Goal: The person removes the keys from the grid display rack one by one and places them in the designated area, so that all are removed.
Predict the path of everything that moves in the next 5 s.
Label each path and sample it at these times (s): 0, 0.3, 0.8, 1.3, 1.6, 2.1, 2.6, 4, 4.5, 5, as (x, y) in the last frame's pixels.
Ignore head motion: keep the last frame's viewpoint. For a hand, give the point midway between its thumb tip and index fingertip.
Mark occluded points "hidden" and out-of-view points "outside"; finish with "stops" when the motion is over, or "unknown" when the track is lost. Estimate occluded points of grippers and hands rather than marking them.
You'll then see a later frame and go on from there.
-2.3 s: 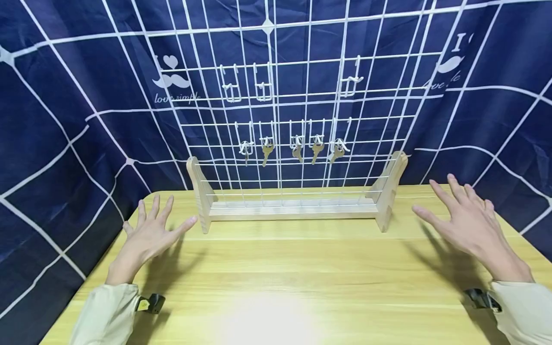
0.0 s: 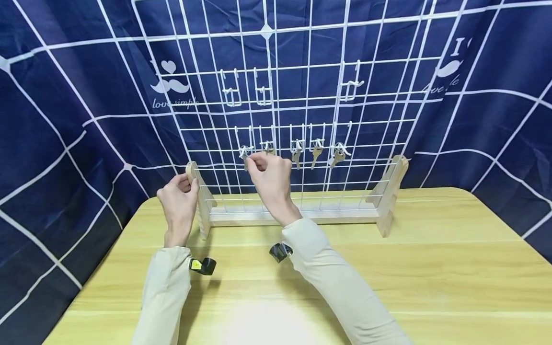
small metal key: (246, 159) (244, 162) (242, 165) (247, 169) (242, 169) (247, 173) (261, 202) (266, 242) stops
right hand: (254, 159) (254, 160) (254, 163) (261, 169) (256, 170) (262, 174) (277, 200) (278, 237) (274, 236) (275, 240)

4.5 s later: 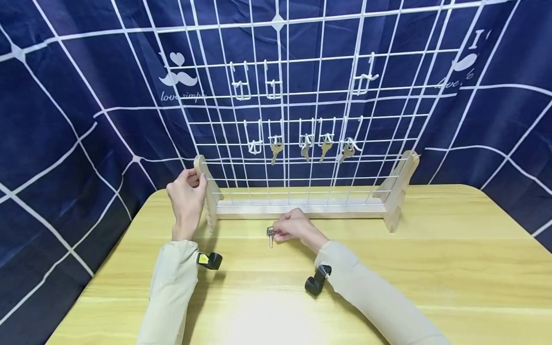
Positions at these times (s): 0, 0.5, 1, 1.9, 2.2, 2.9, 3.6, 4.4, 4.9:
left hand: (207, 172) (206, 173) (207, 173) (208, 172) (207, 174) (211, 183) (213, 185) (208, 173) (207, 173)
right hand: (281, 230) (282, 235) (283, 237) (281, 239) (280, 220) (287, 160) (284, 154) stops

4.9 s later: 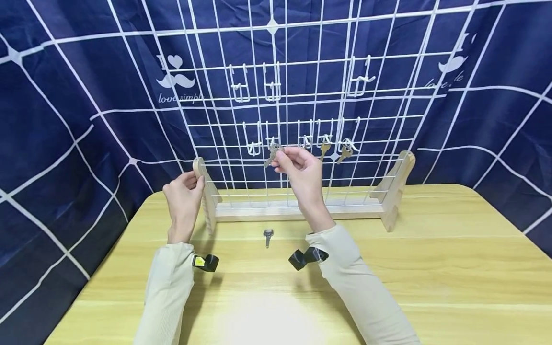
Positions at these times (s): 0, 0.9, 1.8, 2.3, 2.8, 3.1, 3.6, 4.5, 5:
small metal key: (273, 153) (277, 160) (288, 174) (282, 188) (282, 198) (284, 206) (283, 221) (284, 235) (283, 236)
right hand: (285, 154) (290, 159) (299, 177) (295, 185) (293, 194) (293, 202) (290, 213) (290, 231) (290, 232)

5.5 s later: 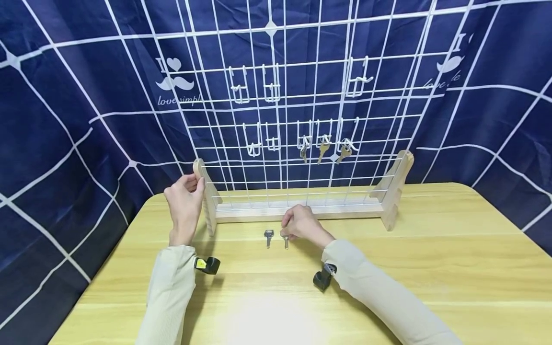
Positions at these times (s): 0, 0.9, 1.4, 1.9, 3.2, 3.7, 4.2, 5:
right hand: (291, 233) (292, 232) (293, 234) (293, 233) (321, 175) (311, 155) (307, 154) (312, 156)

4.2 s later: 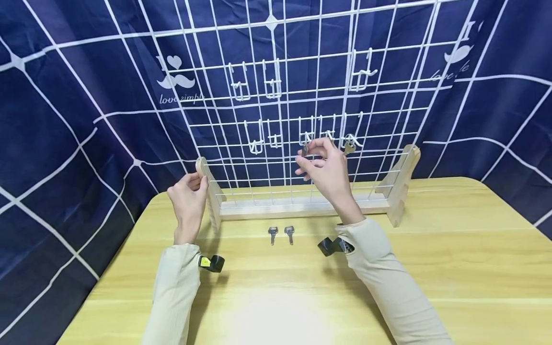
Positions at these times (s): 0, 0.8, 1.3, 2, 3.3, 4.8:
small metal key: (304, 150) (311, 149) (310, 156) (314, 153) (309, 182) (304, 217)
right hand: (309, 151) (315, 153) (321, 153) (329, 148) (326, 179) (314, 213)

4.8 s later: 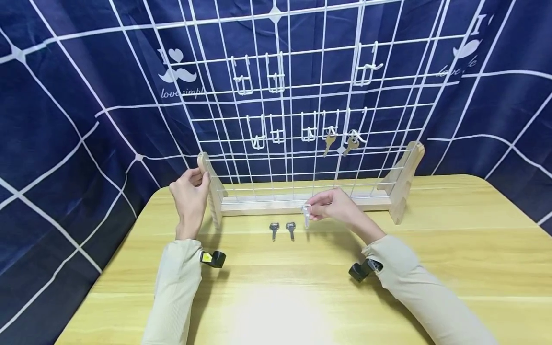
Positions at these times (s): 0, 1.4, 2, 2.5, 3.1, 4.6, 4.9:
small metal key: (306, 214) (303, 230) stops
right hand: (316, 210) (311, 226) (313, 224) (313, 225) (312, 224) (335, 147) (337, 148)

